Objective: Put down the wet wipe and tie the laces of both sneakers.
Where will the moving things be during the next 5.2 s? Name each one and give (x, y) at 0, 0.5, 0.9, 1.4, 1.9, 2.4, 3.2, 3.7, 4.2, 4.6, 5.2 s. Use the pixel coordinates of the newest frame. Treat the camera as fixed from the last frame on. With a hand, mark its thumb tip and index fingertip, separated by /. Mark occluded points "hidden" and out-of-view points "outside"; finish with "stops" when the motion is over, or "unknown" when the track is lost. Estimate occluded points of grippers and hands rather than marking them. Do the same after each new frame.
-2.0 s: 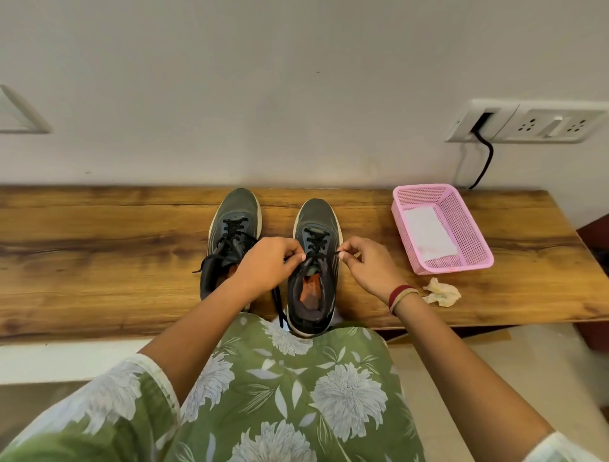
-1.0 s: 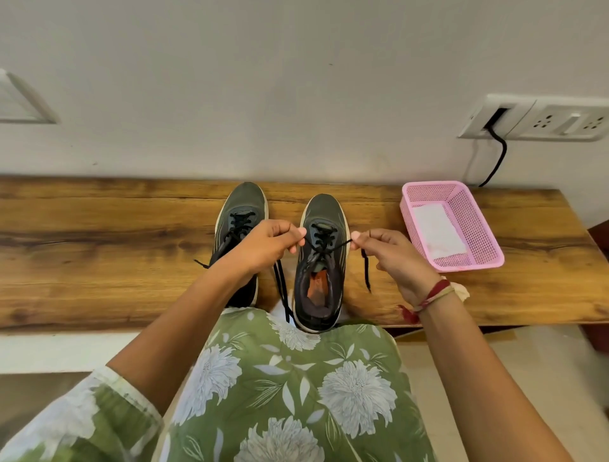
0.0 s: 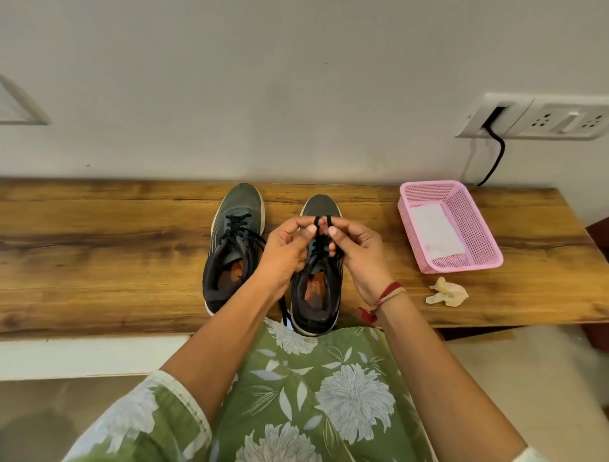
left hand: (313, 227)/(320, 223) (315, 236)/(317, 223) (316, 232)/(318, 223) (326, 236)/(314, 216) (324, 244)/(327, 244) (315, 227)/(326, 237) (279, 234)/(283, 237) (285, 243)/(286, 246) (313, 245)/(309, 256) (302, 246)/(302, 255) (313, 270)/(300, 259)
right hand: (329, 230)/(325, 218) (343, 221)/(334, 207) (326, 236)/(332, 224) (331, 238)/(321, 229) (328, 245)/(323, 241) (331, 240)/(331, 241) (348, 247)/(354, 251) (352, 257)/(352, 253) (334, 265)/(335, 266) (335, 269)/(334, 265) (318, 278)/(340, 262)

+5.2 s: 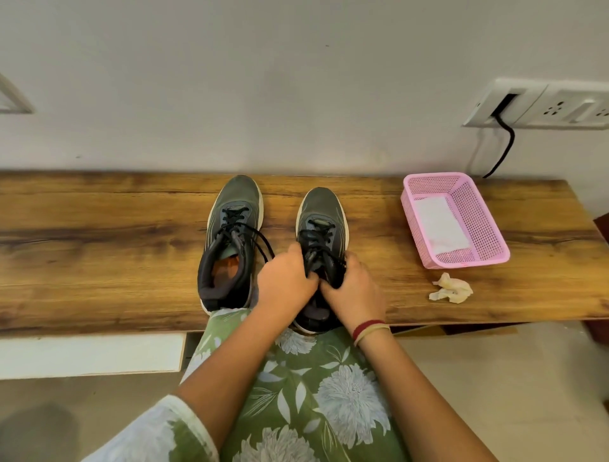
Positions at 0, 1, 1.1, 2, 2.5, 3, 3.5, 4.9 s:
grey and black sneaker (right foot): (321, 258) (337, 247) (343, 245) (354, 245) stops
grey and black sneaker (left foot): (230, 244) (230, 244) (230, 244) (234, 241) (278, 245) (282, 248) (279, 254) (279, 254)
left hand: (313, 266)/(300, 255) (334, 255)/(318, 235) (341, 256)/(324, 233) (234, 245)/(219, 226) (270, 265)/(269, 230) (289, 230)/(288, 240) (261, 179)/(275, 196) outside
right hand: (319, 274)/(341, 258) (356, 253)/(360, 248) (363, 250)/(368, 248) (271, 277)/(264, 264) (290, 255)/(298, 239) (294, 229)/(292, 242) (318, 188)/(305, 189) outside

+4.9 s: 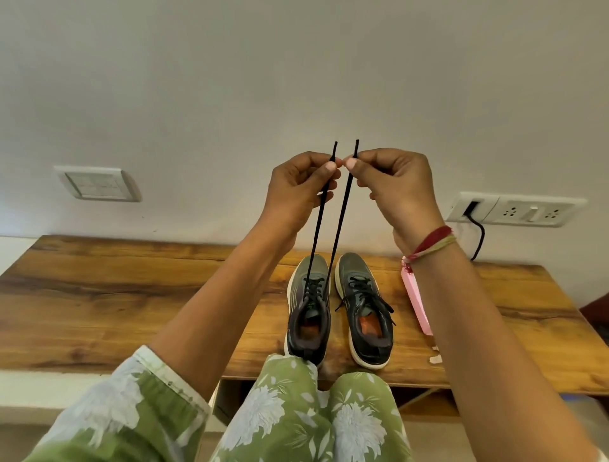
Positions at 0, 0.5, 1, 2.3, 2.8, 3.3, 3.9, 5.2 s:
left hand: (333, 166)/(339, 165) (330, 153)/(333, 152) (336, 149)/(339, 153) (323, 154)/(325, 153) (327, 212)/(319, 188) (326, 204)/(335, 176) (317, 192)/(325, 177) (309, 191)/(317, 192)
right hand: (349, 156)/(346, 154) (338, 145)/(341, 142) (342, 138)/(341, 139) (317, 186)/(315, 183) (320, 182)/(321, 177) (316, 191)/(315, 182) (329, 175)/(324, 177) (330, 209)/(332, 205)

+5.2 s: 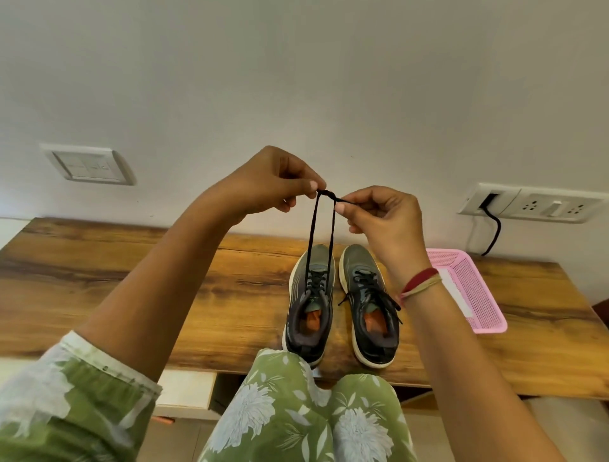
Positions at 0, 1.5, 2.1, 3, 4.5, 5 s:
left hand: (315, 179)/(325, 181) (196, 297)/(199, 293) (218, 307)/(220, 305) (305, 290)/(308, 286) (297, 273)/(302, 284) (304, 269)/(310, 275)
right hand: (338, 201)/(341, 196) (447, 290)/(446, 289) (419, 292)/(421, 293) (320, 293)/(319, 290) (332, 282)/(326, 290) (333, 271)/(326, 270)

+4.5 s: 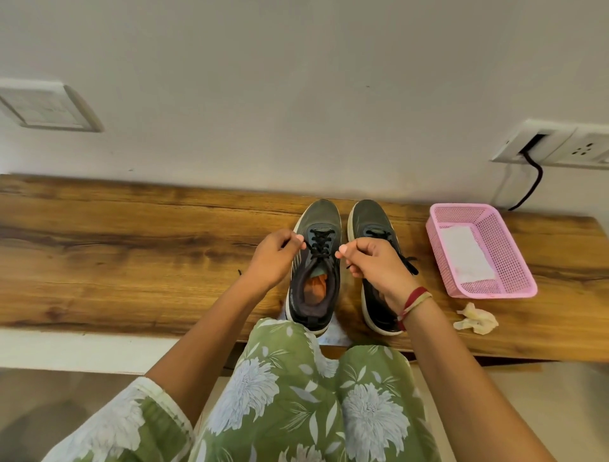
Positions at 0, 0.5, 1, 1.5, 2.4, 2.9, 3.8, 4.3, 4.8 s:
left hand: (301, 234)/(306, 247) (308, 230)/(315, 237) (319, 248)/(321, 233) (323, 255)/(320, 246) (323, 256)/(324, 245) (317, 241)/(319, 237) (297, 242)/(299, 244) (300, 245)/(300, 239) (321, 243)/(301, 232)
right hand: (341, 245)/(334, 254) (343, 233)/(334, 232) (331, 241)/(330, 227) (332, 249)/(331, 244) (326, 249)/(324, 253) (328, 248)/(330, 249) (340, 245)/(345, 250) (336, 251)/(340, 247) (330, 260)/(340, 246)

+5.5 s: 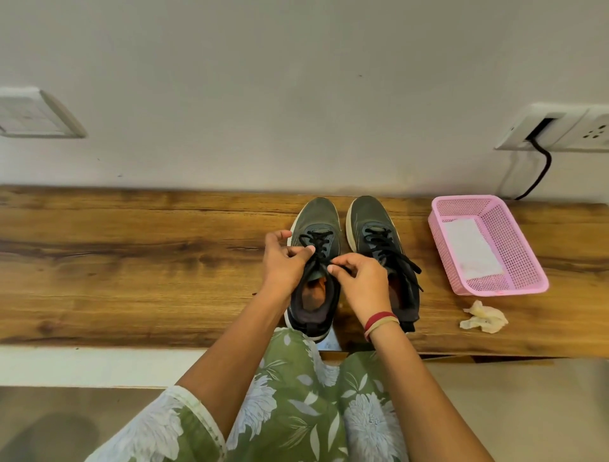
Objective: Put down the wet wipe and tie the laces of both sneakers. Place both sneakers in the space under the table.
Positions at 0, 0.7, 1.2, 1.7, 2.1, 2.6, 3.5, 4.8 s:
grey and black sneaker (right foot): (385, 263) (382, 264) (375, 267) (364, 275) (366, 286) (370, 292) (366, 270) (373, 411)
grey and black sneaker (left foot): (314, 267) (315, 269) (314, 267) (311, 273) (311, 283) (315, 295) (315, 268) (249, 425)
left hand: (309, 246)/(290, 234) (318, 278)/(302, 256) (334, 315)/(315, 263) (331, 318)/(314, 279) (331, 334)/(313, 292) (305, 318)/(280, 281) (329, 288)/(297, 257) (228, 416)/(236, 408)
right hand: (331, 264)/(329, 262) (356, 266)/(364, 245) (358, 301)/(383, 261) (359, 315)/(358, 302) (357, 326)/(363, 298) (365, 311)/(391, 277) (366, 287)/(382, 272) (399, 404)/(395, 418)

